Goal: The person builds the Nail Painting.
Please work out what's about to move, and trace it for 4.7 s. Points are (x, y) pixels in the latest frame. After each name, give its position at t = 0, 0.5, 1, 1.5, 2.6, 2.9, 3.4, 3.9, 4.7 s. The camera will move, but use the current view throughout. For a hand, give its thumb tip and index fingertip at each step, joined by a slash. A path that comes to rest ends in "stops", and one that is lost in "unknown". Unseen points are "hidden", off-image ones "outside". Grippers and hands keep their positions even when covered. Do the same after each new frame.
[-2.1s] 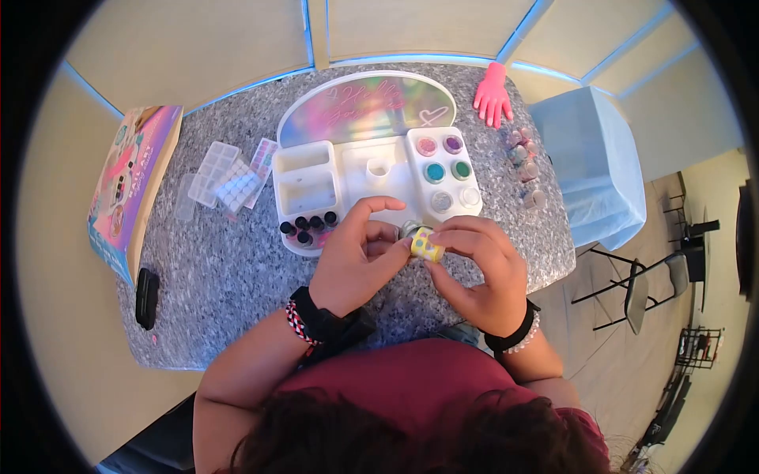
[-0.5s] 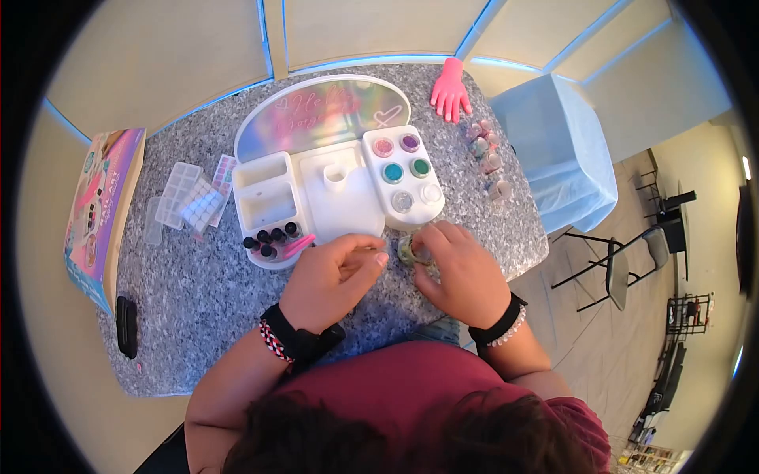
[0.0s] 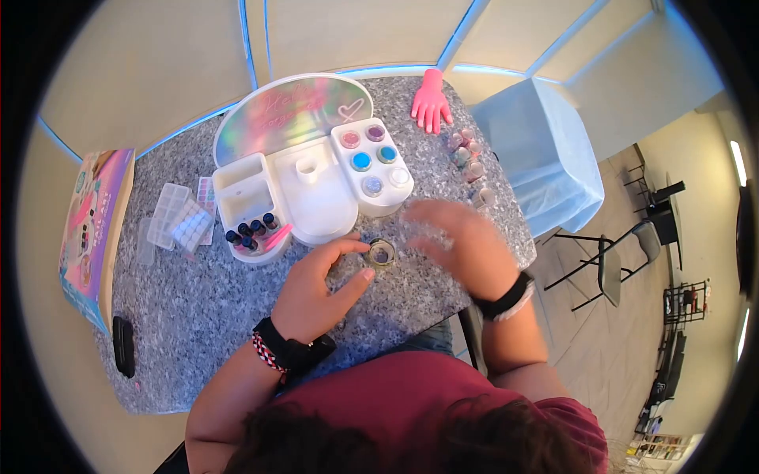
light pink nail foil roll: (473, 149) (475, 145) (396, 239) (383, 251) (380, 247) (380, 247) hidden hidden hidden
pink patterned nail foil roll: (467, 135) (467, 135) (467, 135) (467, 135) (467, 135) (479, 131) (380, 245) stops
left hand: (366, 274)/(365, 246) (371, 275)/(363, 245) (371, 293)/(375, 259) (367, 289)/(372, 262) (368, 284)/(372, 256) (364, 280)/(370, 253) (368, 289)/(373, 254) stops
right hand: (417, 240)/(411, 213) (471, 151)/(477, 134) (409, 249)/(396, 232) (392, 263)/(386, 250) (482, 142)/(470, 124) (476, 131)/(473, 119) (387, 253)/(381, 238) (390, 256)/(384, 245) (390, 255)/(387, 245)

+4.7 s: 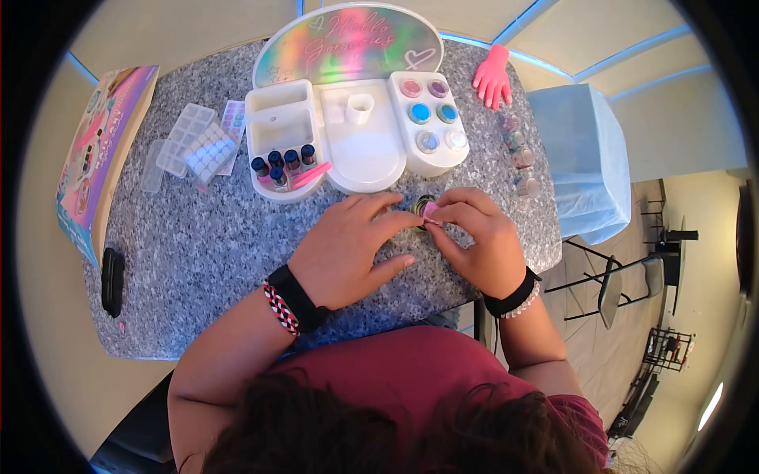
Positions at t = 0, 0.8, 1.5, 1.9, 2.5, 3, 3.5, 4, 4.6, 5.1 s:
pink patterned nail foil roll: (432, 213) (429, 208) (409, 217) (403, 264) (417, 231) (425, 262) (442, 208) (427, 207) (427, 210) (417, 202)
left hand: (403, 257)/(416, 217) (409, 237)/(411, 192) (404, 223)/(411, 198) (413, 269)/(418, 225) (409, 228)/(416, 179) (417, 272)/(426, 192) (402, 245)/(412, 214) (407, 257)/(421, 214) stops
right hand: (436, 225)/(437, 213) (433, 219)/(443, 188) (475, 203)/(498, 193) (412, 257)/(388, 237) (408, 243)/(425, 207) (430, 265)/(443, 243) (444, 214)/(455, 187) (439, 213)/(431, 182) (438, 213)/(427, 179) (424, 235)/(419, 173)

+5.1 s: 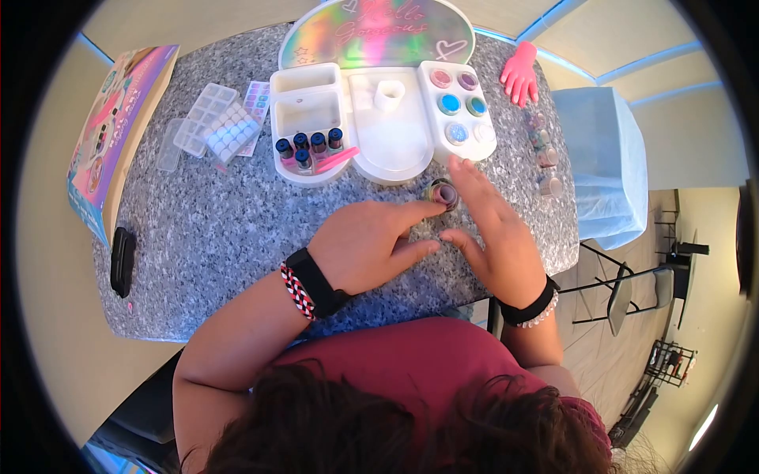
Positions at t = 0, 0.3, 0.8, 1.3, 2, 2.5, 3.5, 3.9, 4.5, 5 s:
green patterned nail foil roll: (441, 196) (446, 199) (446, 220) (291, 93) (297, 120) stops
lilac dotted nail foil roll: (550, 185) (550, 185) (550, 185) (550, 185) (558, 186) (462, 202) (397, 199) (399, 212) stops
left hand: (433, 243)/(442, 207) (427, 220)/(434, 194) (427, 236)/(460, 208) (289, 110)/(282, 75) (265, 105)/(280, 87) (430, 232)/(429, 186) (400, 214)/(399, 190) (410, 232)/(407, 210) (400, 219)/(399, 205) (413, 231)/(409, 193)
right hand: (449, 227)/(449, 163) (453, 226)/(455, 171) (450, 235)/(465, 177) (482, 245)/(494, 178) (562, 186)/(580, 163) (470, 222)/(501, 176) (414, 234)/(436, 170) (423, 234)/(449, 165) (412, 239)/(432, 166) (416, 234)/(437, 156)

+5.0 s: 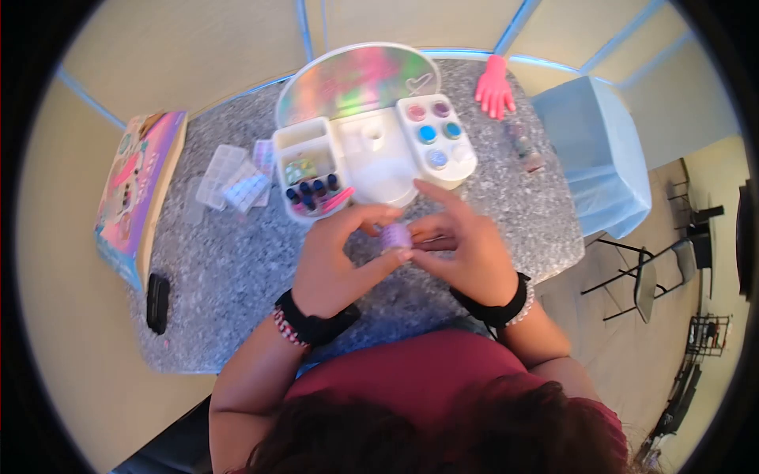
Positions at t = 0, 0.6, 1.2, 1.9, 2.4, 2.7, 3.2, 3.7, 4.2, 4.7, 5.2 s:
lilac dotted nail foil roll: (395, 238) (397, 245) (388, 223) (383, 222) (385, 226) (379, 228) (382, 239) (383, 216) (376, 215) (370, 214) (377, 220)
white and pink nail foil roll: (531, 162) (509, 176) (463, 204) (395, 227) (398, 226) hidden hidden hidden (382, 217) hidden hidden
teal patterned nail foil roll: (523, 146) (523, 146) (523, 146) (523, 146) (523, 146) (523, 146) (523, 146) (528, 141) (535, 135) (384, 226) (384, 229)
left hand: (404, 249)/(396, 219) (393, 256)/(391, 227) (380, 230)/(377, 209) (376, 227)/(375, 209) (385, 236)/(378, 211) (381, 237)/(363, 198) (385, 256)/(363, 199) (372, 228)/(354, 184) (367, 219)/(357, 196) (369, 220)/(361, 202) (373, 224)/(366, 205)
right hand: (409, 252)/(417, 183) (495, 180)/(501, 138) (470, 223)/(470, 185) (410, 240)/(396, 220) (394, 246)/(389, 203) (393, 245)/(402, 182) (401, 235)/(413, 178) (450, 185)/(494, 129) (526, 135)/(539, 115) (398, 235)/(387, 216) (396, 234)/(390, 213)

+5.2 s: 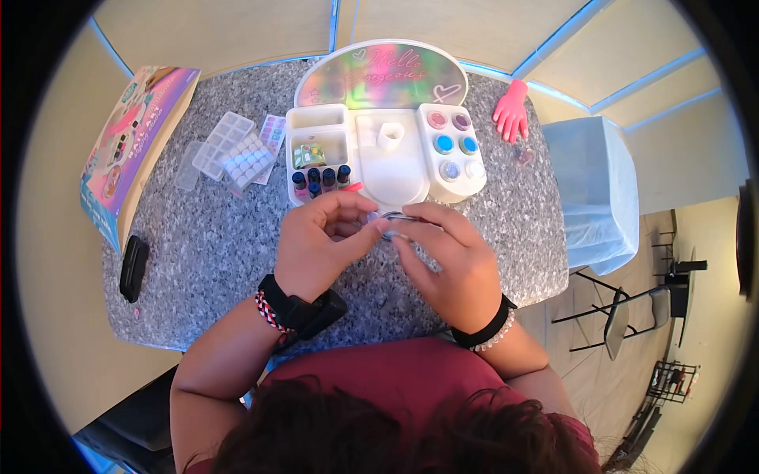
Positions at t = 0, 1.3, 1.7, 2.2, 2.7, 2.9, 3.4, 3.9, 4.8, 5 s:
lilac dotted nail foil roll: (387, 222) (372, 225) (388, 222) (384, 216) (384, 248) (376, 246) stops
purple patterned nail foil roll: (524, 155) (524, 155) (528, 155) (394, 224) (421, 231) (412, 234) (395, 241) (404, 264) (388, 229) (389, 230)
left hand: (378, 224)/(373, 204) (366, 215)/(370, 196) (375, 225)/(380, 201) (374, 223)/(374, 199) (384, 253)/(372, 231) (373, 243)/(359, 224) (383, 240)/(391, 194) (393, 279)/(390, 201) (372, 223)/(382, 178) (374, 226)/(380, 173)
right hand: (403, 240)/(403, 218) (391, 271)/(390, 200) (523, 156)/(528, 145) (400, 236)/(405, 211) (418, 242)/(410, 213) (412, 246)/(416, 201) (414, 253)/(418, 215) (461, 235)/(485, 209) (387, 257)/(405, 241) (401, 252)/(419, 241)

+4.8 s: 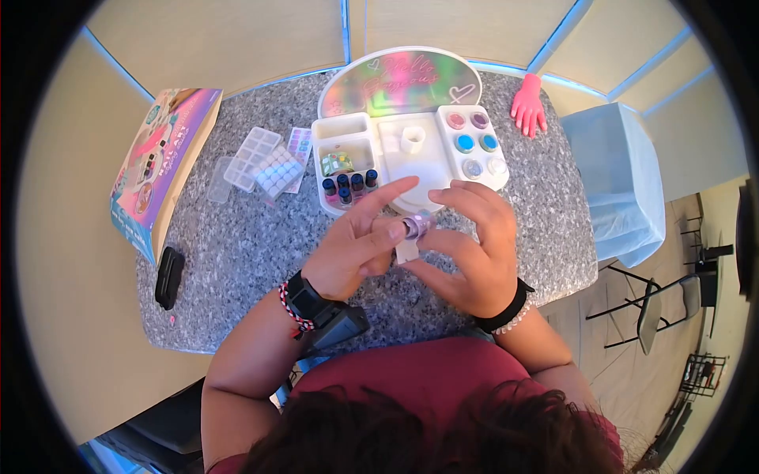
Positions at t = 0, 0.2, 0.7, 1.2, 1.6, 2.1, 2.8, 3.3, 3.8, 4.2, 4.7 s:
lilac dotted nail foil roll: (406, 245) (406, 245) (406, 245) (406, 245) (398, 239) (400, 240) (402, 241) (401, 240) (405, 239) (416, 246) (343, 134)
purple patterned nail foil roll: (415, 226) (414, 228) (418, 270) (436, 217) (405, 238) (401, 231) (398, 238) (402, 240) (402, 239) hidden hidden
left hand: (399, 221)/(407, 180) (401, 223)/(404, 175) (408, 274)/(409, 182) (388, 219)/(371, 168) (403, 253)/(401, 215) (404, 243)/(394, 201) (384, 239)/(388, 216) (391, 247)/(395, 221) (393, 245)/(391, 219) (414, 271)/(420, 221) (344, 142)/(341, 115)
right hand: (415, 253)/(431, 236) (428, 247)/(444, 234) (423, 269)/(420, 249) (431, 235)/(430, 217) (412, 245)/(409, 227) (419, 244)/(412, 222) (409, 244)/(409, 228) (413, 251)/(409, 234) (414, 258)/(413, 233) (431, 247)/(431, 196) (491, 235)/(491, 193)

